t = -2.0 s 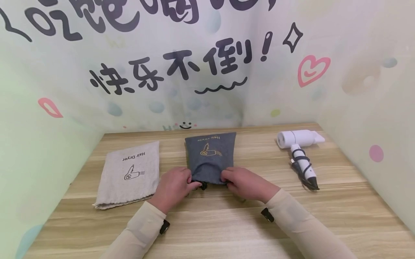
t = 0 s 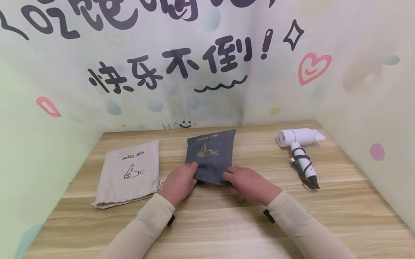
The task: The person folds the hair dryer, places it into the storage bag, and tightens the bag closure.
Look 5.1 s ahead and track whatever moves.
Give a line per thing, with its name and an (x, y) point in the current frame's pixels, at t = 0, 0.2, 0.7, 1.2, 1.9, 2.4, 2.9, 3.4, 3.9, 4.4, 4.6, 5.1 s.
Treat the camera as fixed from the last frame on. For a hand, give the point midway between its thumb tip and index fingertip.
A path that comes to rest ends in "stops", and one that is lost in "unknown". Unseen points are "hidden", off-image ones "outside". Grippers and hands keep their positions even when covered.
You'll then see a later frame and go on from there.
left hand: (195, 177) (192, 180) (179, 187) (178, 188) (173, 181) (167, 177) (155, 178) (143, 177) (134, 177) (126, 176) (126, 175) (138, 174)
right hand: (229, 185) (229, 184) (234, 187) (231, 189) (239, 177) (251, 166) (259, 166) (273, 164) (285, 166) (292, 166) (293, 165) (290, 163)

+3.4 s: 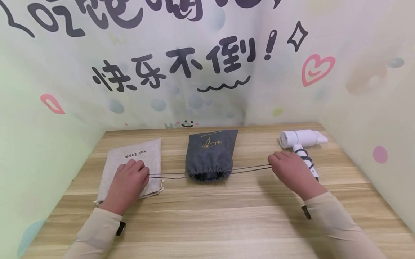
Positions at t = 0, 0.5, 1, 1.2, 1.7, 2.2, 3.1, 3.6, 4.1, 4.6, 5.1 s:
left hand: (145, 176) (136, 175) (128, 175) (129, 173) (140, 173) (159, 168) (135, 179) stops
right hand: (275, 165) (287, 167) (294, 167) (295, 166) (292, 164) (301, 164) (300, 159) (296, 160) (297, 162) (298, 163) (300, 158)

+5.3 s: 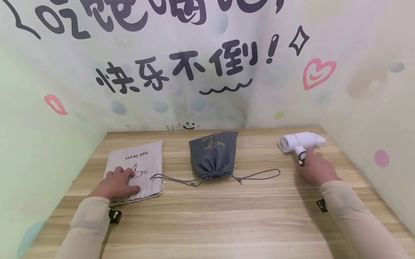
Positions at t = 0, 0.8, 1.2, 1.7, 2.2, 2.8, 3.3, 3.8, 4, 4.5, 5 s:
white hair dryer: (300, 152) (297, 149) (290, 146) (285, 144) (278, 147) (271, 148) (262, 150) (252, 151) (248, 152) (239, 151) (231, 153)
left hand: (136, 182) (136, 182) (136, 183) (136, 183) (136, 182) (136, 182) (135, 173) (163, 161) (174, 160) (194, 158) (215, 164)
right hand: (301, 159) (300, 160) (296, 158) (294, 156) (294, 151) (288, 152) (279, 153) (270, 152) (266, 153) (258, 152) (251, 154)

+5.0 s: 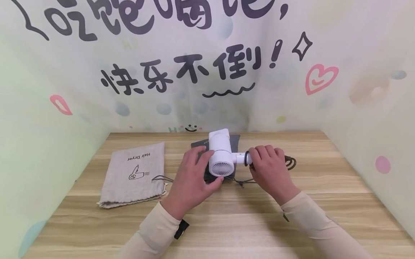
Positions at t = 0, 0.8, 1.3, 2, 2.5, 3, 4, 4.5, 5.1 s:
white hair dryer: (233, 156) (224, 159) (222, 159) (223, 161) (223, 162) (224, 163) (224, 166) (225, 168) (227, 175)
left hand: (217, 166) (222, 163) (221, 163) (219, 164) (218, 167) (218, 169) (217, 175) (217, 179) (219, 185)
right hand: (253, 157) (245, 159) (244, 160) (243, 162) (242, 162) (241, 164) (238, 169) (236, 173) (239, 178)

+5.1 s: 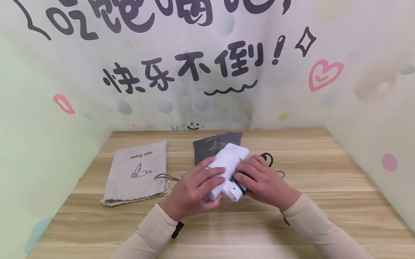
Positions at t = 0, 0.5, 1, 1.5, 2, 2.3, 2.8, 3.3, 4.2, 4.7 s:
white hair dryer: (229, 173) (229, 174) (225, 171) (224, 175) (225, 175) (225, 174) (224, 174) (226, 174) (221, 173) (212, 176)
left hand: (220, 184) (220, 185) (214, 181) (212, 184) (211, 183) (194, 178) (146, 194) (143, 188) (146, 174) (153, 172)
right hand: (240, 176) (239, 179) (233, 180) (237, 180) (235, 183) (238, 185) (237, 189) (239, 188) (233, 188) (222, 192)

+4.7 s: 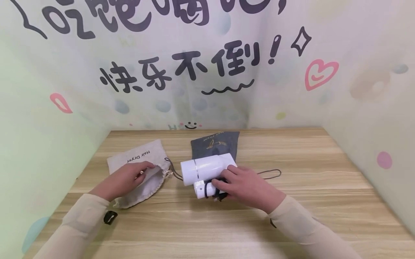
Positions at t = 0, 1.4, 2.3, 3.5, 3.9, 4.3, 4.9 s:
white hair dryer: (209, 175) (181, 178) (175, 175) (175, 184) (173, 186) (159, 192) (162, 191)
beige drawstring bag: (138, 171) (139, 170) (139, 167) (140, 168) (140, 166) (147, 159) (147, 160)
left hand: (150, 171) (161, 165) (165, 164) (165, 173) (171, 191) (162, 193) (155, 195)
right hand: (219, 190) (187, 191) (173, 187) (177, 169) (173, 171) (167, 182) (177, 175)

